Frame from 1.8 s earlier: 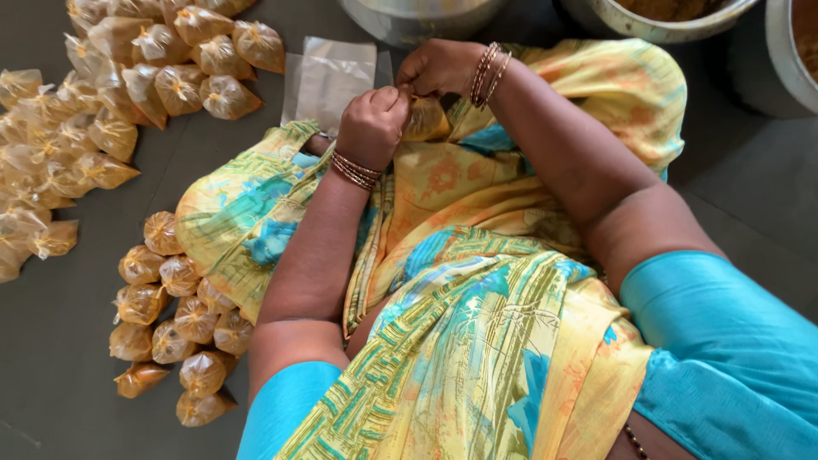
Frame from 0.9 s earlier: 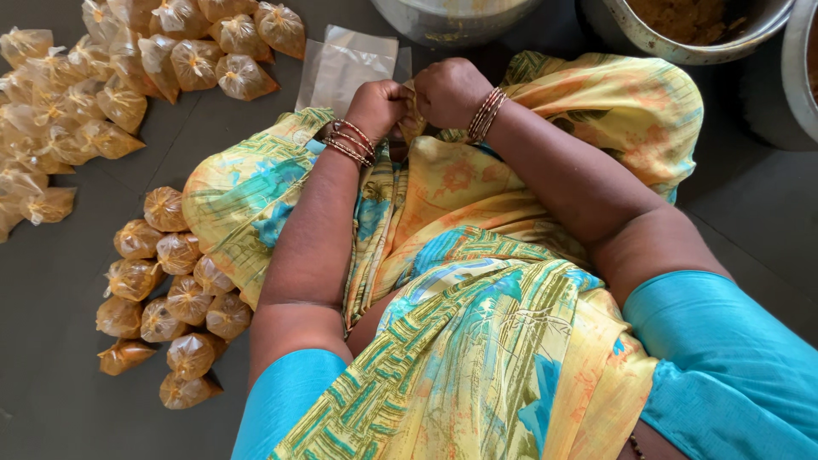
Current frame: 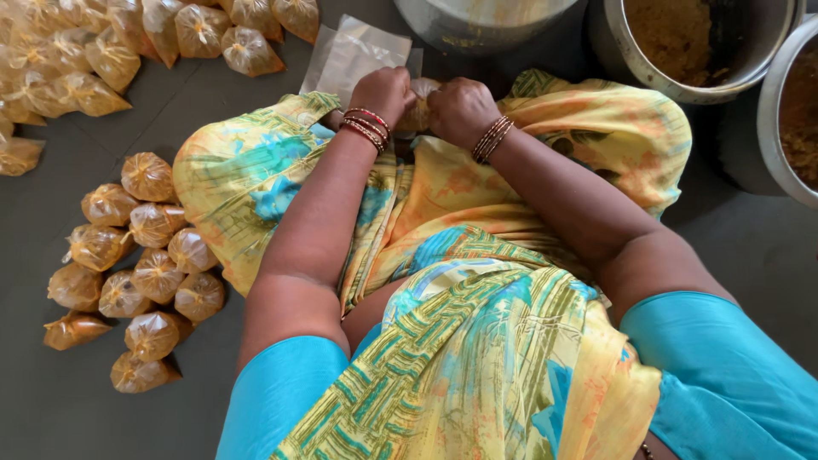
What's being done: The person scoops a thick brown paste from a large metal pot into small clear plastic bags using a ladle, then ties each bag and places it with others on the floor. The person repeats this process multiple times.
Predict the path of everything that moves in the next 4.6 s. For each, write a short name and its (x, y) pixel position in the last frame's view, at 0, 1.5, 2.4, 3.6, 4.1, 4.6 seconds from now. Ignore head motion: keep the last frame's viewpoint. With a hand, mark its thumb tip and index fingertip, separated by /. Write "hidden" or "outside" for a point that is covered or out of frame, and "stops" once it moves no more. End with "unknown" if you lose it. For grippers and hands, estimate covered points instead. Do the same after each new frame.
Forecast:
small clear bag of brown paste: (417, 110) (419, 111) (408, 126) (400, 120) hidden hidden
left hand: (412, 91)/(402, 88) (417, 89)/(413, 85) (407, 95)/(397, 96) (397, 109)/(393, 109) (401, 108)/(402, 109) (401, 93)/(404, 100)
right hand: (434, 109)/(442, 105) (421, 96)/(422, 84) (405, 102)/(402, 94) (411, 104)/(410, 102) (408, 124)/(412, 104) (409, 114)/(417, 100)

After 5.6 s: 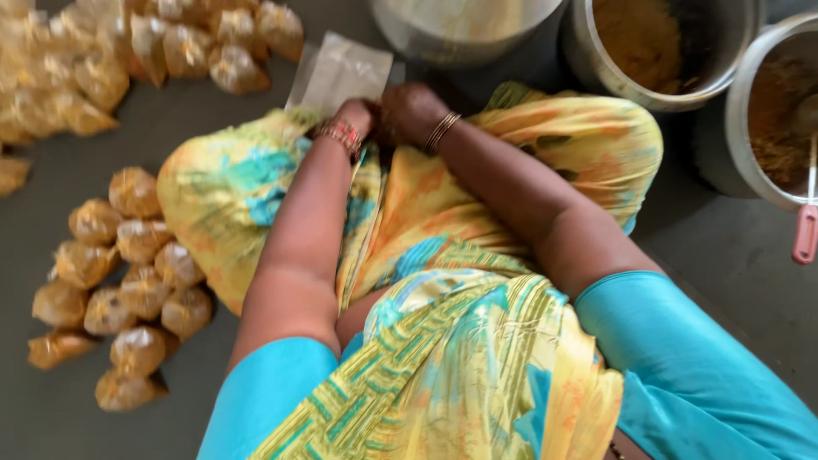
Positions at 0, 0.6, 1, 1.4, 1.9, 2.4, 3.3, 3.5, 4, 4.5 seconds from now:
small clear bag of brown paste: hidden (395, 135) (394, 133) hidden hidden hidden (382, 142) (383, 131) (381, 145) (383, 134)
left hand: (378, 112)/(380, 116) (378, 122)/(380, 109) (375, 116)/(382, 117) (372, 127)/(374, 128) (377, 132)/(374, 135) (375, 138)/(366, 138) (365, 111)/(365, 117) (372, 115)/(375, 118) (375, 125)/(374, 123) (368, 114)/(369, 116)
right hand: (386, 130)/(396, 121) (396, 111)/(397, 107) (390, 123)/(391, 116) (377, 140)/(377, 120) (384, 133)/(385, 130) (383, 129)/(385, 130) (381, 122)/(384, 114) (384, 115)/(387, 109) (381, 123)/(385, 116) (372, 114)/(365, 107)

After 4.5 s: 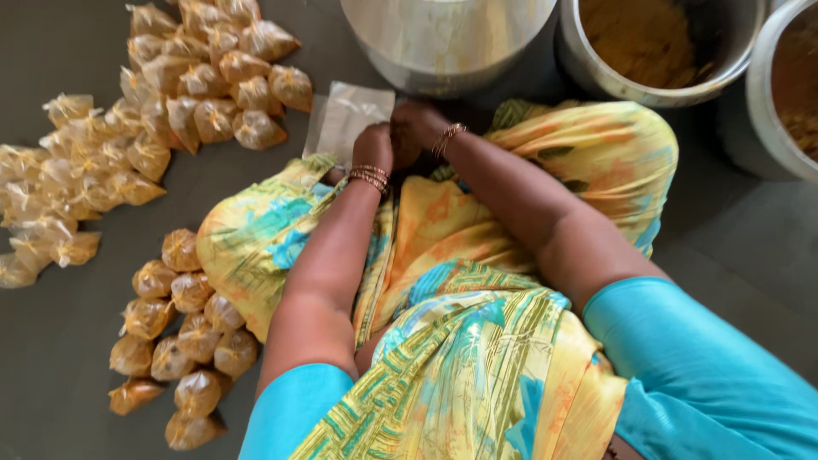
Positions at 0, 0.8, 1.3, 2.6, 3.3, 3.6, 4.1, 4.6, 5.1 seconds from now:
small clear bag of brown paste: (404, 151) (400, 154) (399, 159) (388, 157) (391, 155) (389, 160) (391, 160) (394, 160) hidden
right hand: (391, 134)/(384, 128) (394, 139)/(386, 133) (393, 142)/(389, 138) (388, 137)/(388, 131) (387, 132)/(384, 128) (391, 144)/(386, 137) (391, 137)/(392, 132) (381, 129)/(386, 129) (395, 150)/(398, 139)

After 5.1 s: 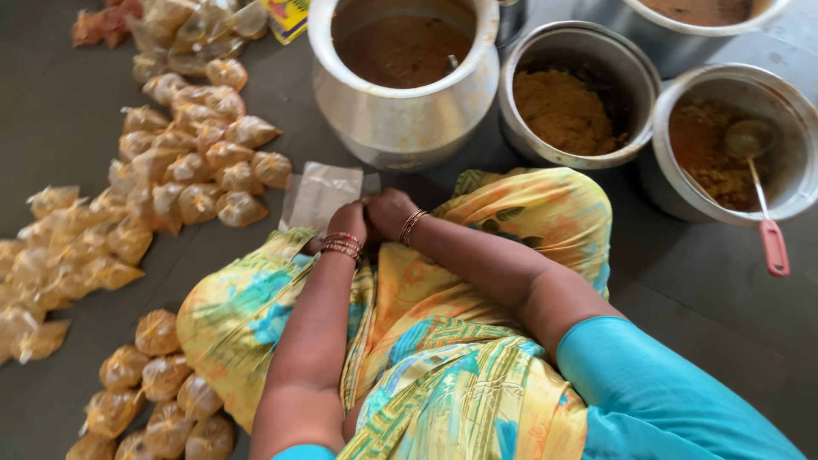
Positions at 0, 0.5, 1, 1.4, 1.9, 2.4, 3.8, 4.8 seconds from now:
small clear bag of brown paste: hidden hidden hidden (379, 222) (375, 226) (371, 225) (356, 293) (349, 301)
left hand: (360, 211)/(361, 209) (361, 214)/(361, 218) (364, 200)/(364, 210) (359, 203)/(359, 206) (366, 208)/(366, 206) (356, 209)/(353, 199) (344, 277)/(339, 275) (335, 282)/(333, 282)
right hand: (371, 221)/(373, 211) (371, 228)/(379, 222) (362, 230)/(372, 220) (367, 212)/(366, 201) (368, 207)/(368, 200) (363, 209)/(362, 199) (340, 278)/(334, 272) (348, 265)/(345, 261)

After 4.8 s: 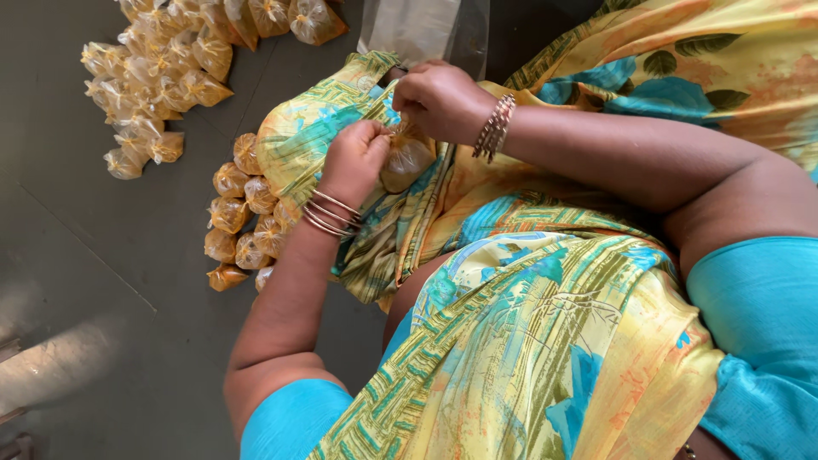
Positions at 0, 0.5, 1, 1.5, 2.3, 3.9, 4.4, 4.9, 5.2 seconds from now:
small clear bag of brown paste: (405, 158) (376, 163) (428, 69) (433, 45) outside hidden hidden (299, 294) (298, 284)
left hand: (388, 135)/(387, 134) (380, 100)/(386, 106) (427, 9)/(430, 18) (430, 14)/(434, 8) outside unknown
right hand: (403, 113)/(400, 108) (401, 120)/(402, 109) (429, 21)/(436, 12) (433, 8)/(440, 4) outside outside outside outside outside

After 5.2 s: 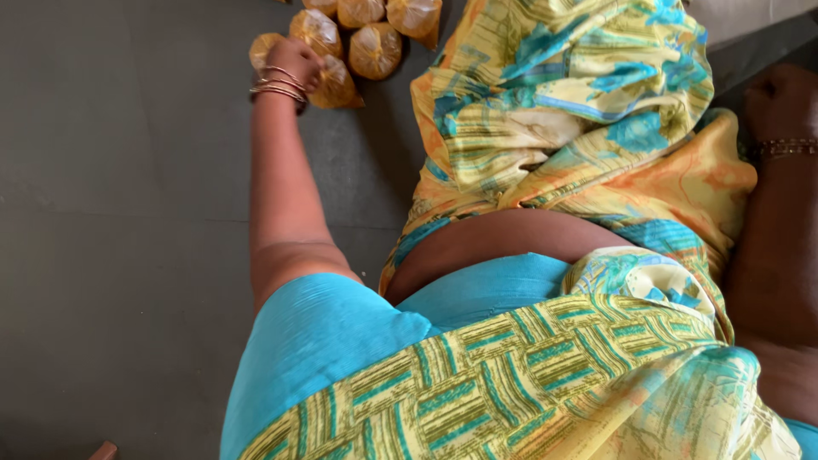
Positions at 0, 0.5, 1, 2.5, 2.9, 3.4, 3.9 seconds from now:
stack of empty clear plastic bags: (757, 19) (757, 19) (757, 19) (757, 19) (757, 19) (757, 19) outside
right hand: (756, 98)/(754, 94) (753, 88)/(758, 74) (755, 118)/(753, 113) (749, 118)/(757, 118) (723, 120)/(723, 117) (684, 133)/(689, 131) (664, 30)/(713, 8)

